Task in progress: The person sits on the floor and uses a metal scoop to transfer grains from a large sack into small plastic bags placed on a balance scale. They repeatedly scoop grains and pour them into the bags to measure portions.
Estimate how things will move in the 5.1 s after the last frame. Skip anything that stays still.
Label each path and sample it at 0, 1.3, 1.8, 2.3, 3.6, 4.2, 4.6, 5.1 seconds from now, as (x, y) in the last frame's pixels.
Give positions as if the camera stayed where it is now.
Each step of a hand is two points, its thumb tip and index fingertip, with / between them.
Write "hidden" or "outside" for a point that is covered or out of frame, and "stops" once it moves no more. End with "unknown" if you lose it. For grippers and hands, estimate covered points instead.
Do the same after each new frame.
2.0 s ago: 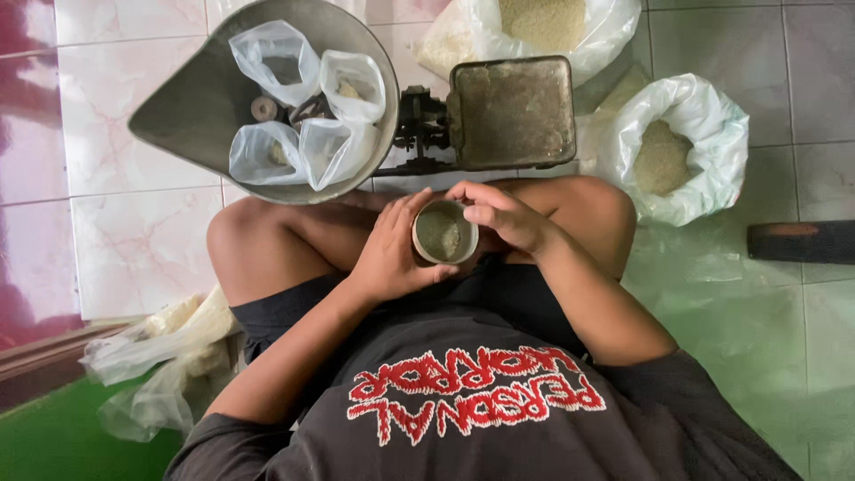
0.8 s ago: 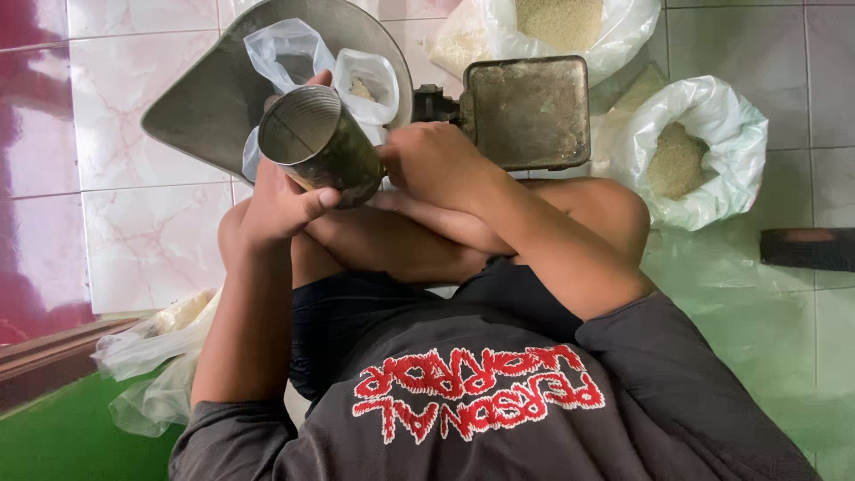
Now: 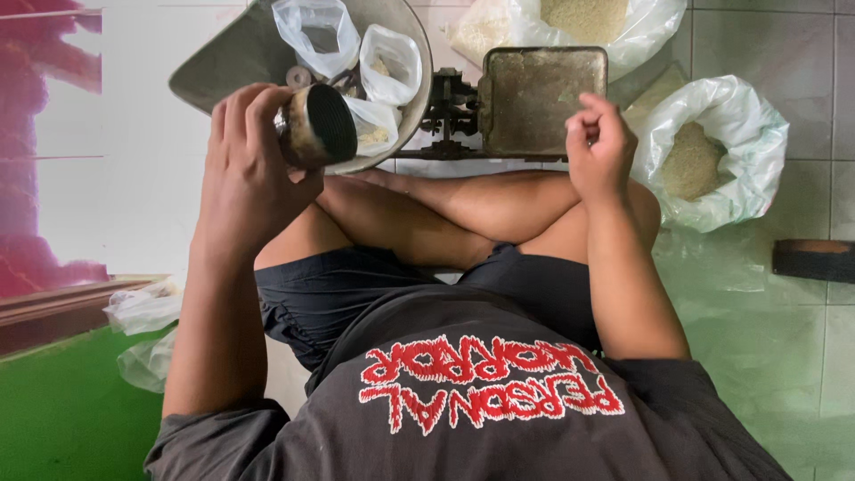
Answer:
metal tin can scoop: (313, 127) (333, 122) (480, 219) (760, 145) (734, 162) (762, 153) (778, 148) (781, 151)
left hand: (299, 159)/(286, 99) (306, 134)/(339, 90) (482, 240)/(468, 192) (455, 240)/(471, 177) (439, 250)/(447, 217) (434, 236)/(445, 215) (437, 238)/(451, 216) (439, 248)/(449, 218)
right hand: (578, 123)/(580, 101) (563, 120)/(565, 97) (530, 203)/(480, 167) (810, 144)/(792, 146) (770, 161)/(748, 167) (760, 156)/(805, 148) (748, 161)/(812, 139) (753, 164)/(836, 143)

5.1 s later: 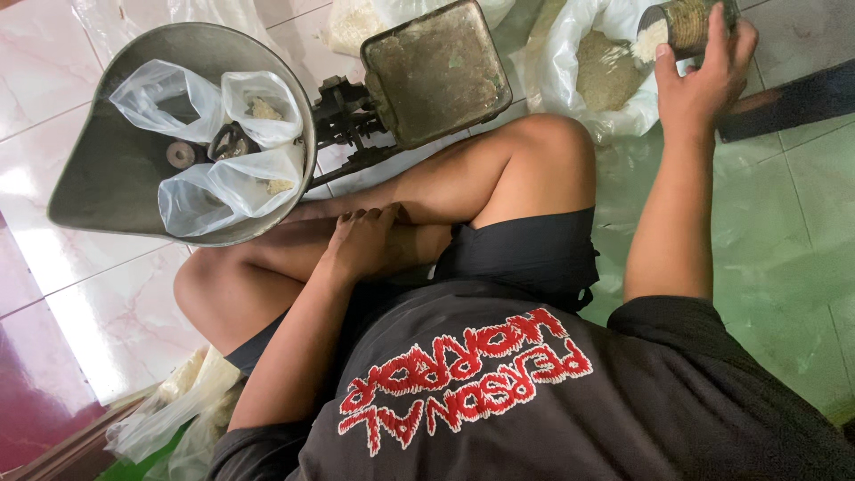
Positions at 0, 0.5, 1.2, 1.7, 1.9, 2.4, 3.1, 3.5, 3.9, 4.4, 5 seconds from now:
metal tin can scoop: (684, 27) (687, 28) (686, 25) (684, 29) (687, 32) (686, 34) (690, 32) (589, 51) (383, 207) (85, 153) (96, 110)
left hand: (395, 247)/(394, 214) (395, 245)/(395, 214) (398, 247)/(394, 211) (393, 243)/(394, 210) (395, 247)/(394, 212) (397, 246)/(395, 209) (395, 247)/(394, 208) (410, 235)/(406, 197) (408, 243)/(333, 163) (152, 189)/outside (116, 152)/(53, 71)
right hand: (663, 49)/outside (672, 48)/(730, 3) (669, 48)/(731, 6) (672, 53)/(735, 11) (672, 48)/(739, 14) (676, 45)/(735, 12) (706, 46)/(746, 24) (620, 57)/(623, 22) (419, 174)/(383, 153) (422, 84)/(421, 74) (409, 100)/(404, 90)

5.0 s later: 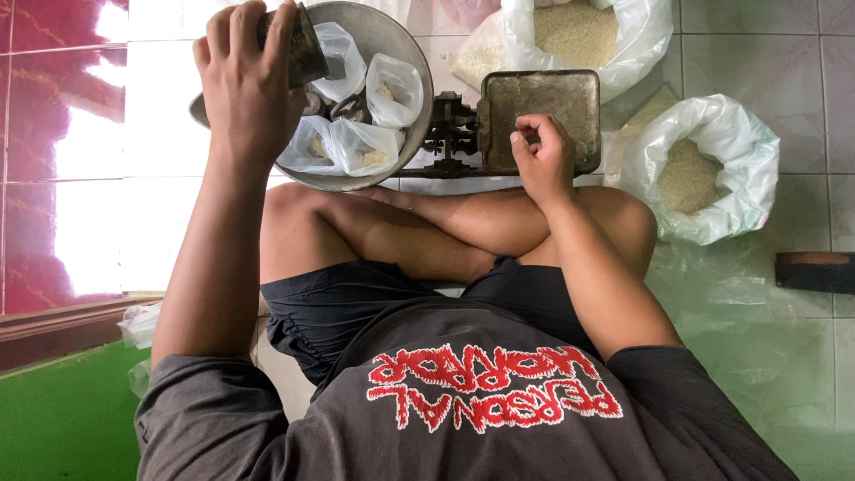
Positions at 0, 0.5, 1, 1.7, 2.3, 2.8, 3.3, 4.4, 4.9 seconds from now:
metal tin can scoop: (293, 47) (296, 41) (302, 40) (273, 33) (347, 45) (365, 63) (386, 71) (471, 192) (546, 126)
left hand: (283, 84)/(287, 6) (282, 50)/outside (286, 53)/outside (291, 79)/outside (353, 95)/outside (348, 86)/(375, 8) (364, 73)/(407, 26) (468, 231)/(448, 138) (462, 242)/(470, 179)
right hand: (518, 134)/(517, 125) (515, 136)/(514, 127) (516, 136)/(514, 126) (513, 134)/(512, 126) (515, 135)/(513, 126) (515, 133)/(513, 125) (515, 131)/(513, 124) (522, 179)/(490, 153) (571, 136)/(571, 101)

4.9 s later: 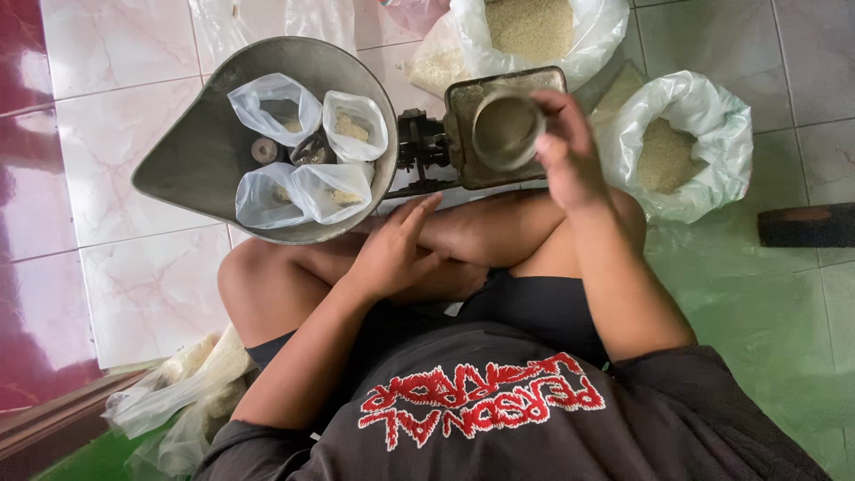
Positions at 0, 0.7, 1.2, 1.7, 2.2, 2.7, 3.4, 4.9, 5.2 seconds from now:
metal tin can scoop: (508, 131) (529, 30) (535, 15) (557, 15) (437, 242) (209, 219) (227, 111) (236, 105) (234, 101)
left hand: (441, 258)/(439, 193) (435, 281)/(439, 239) (433, 284)/(435, 244) (440, 268)/(448, 221) (456, 273)/(402, 200) (251, 239)/(138, 210) (235, 139)/(200, 64) (223, 111)/(231, 67) (230, 128)/(203, 48)
right hand: (535, 140)/(530, 100) (519, 35)/outside (549, 8)/outside (593, 16)/(569, 1) (476, 223)/(437, 202) (473, 161)/(452, 151) (454, 173)/(447, 159) stops

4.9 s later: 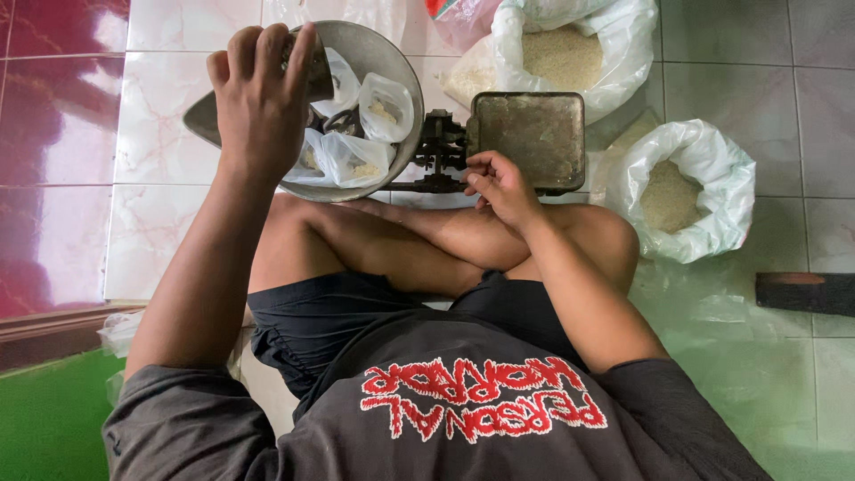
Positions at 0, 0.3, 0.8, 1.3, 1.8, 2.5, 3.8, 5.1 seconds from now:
metal tin can scoop: (302, 69) (300, 68) (254, 110) (279, 149) (284, 153) (281, 150) (278, 148) (654, 122)
left hand: (289, 74)/(308, 34) (289, 93)/(289, 15) (272, 143)/(218, 77) (268, 160)/(266, 111) (270, 163)/(283, 120) (257, 147)/(285, 122) (257, 142)/(280, 120) (438, 282)/(449, 238)
right hand: (472, 176)/(468, 165) (471, 175)/(467, 164) (473, 176)/(469, 165) (474, 176)/(471, 164) (475, 176)/(470, 164) (474, 176)/(472, 164) (474, 177)/(470, 164) (679, 111)/(706, 102)

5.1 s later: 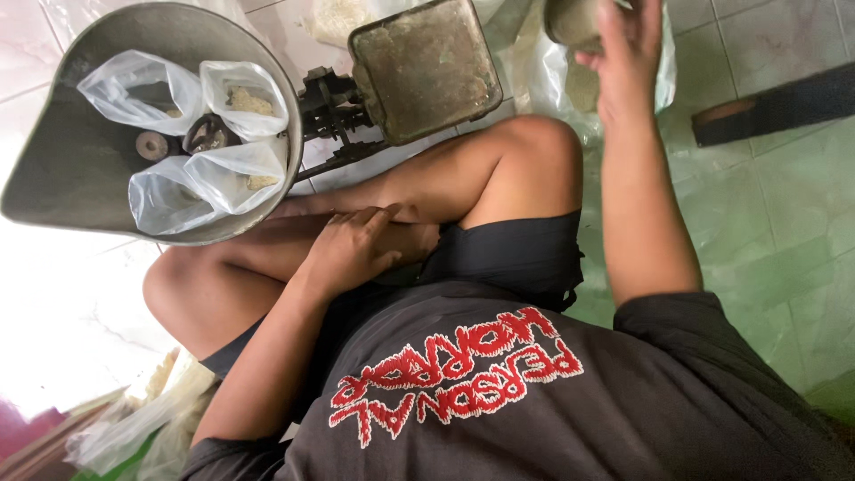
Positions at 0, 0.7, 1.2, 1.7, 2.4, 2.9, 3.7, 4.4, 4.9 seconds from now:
metal tin can scoop: (578, 19) hidden hidden hidden (451, 67) (450, 56) (392, 187) (186, 57) (197, 56)
left hand: (396, 260)/(395, 211) (409, 240)/(415, 185) (407, 241)/(408, 212) (402, 228)/(402, 209) (288, 183)/(247, 193) (297, 171)/(263, 136) (414, 228)/(339, 148) (184, 94)/(131, 16) (206, 79)/(173, 14)

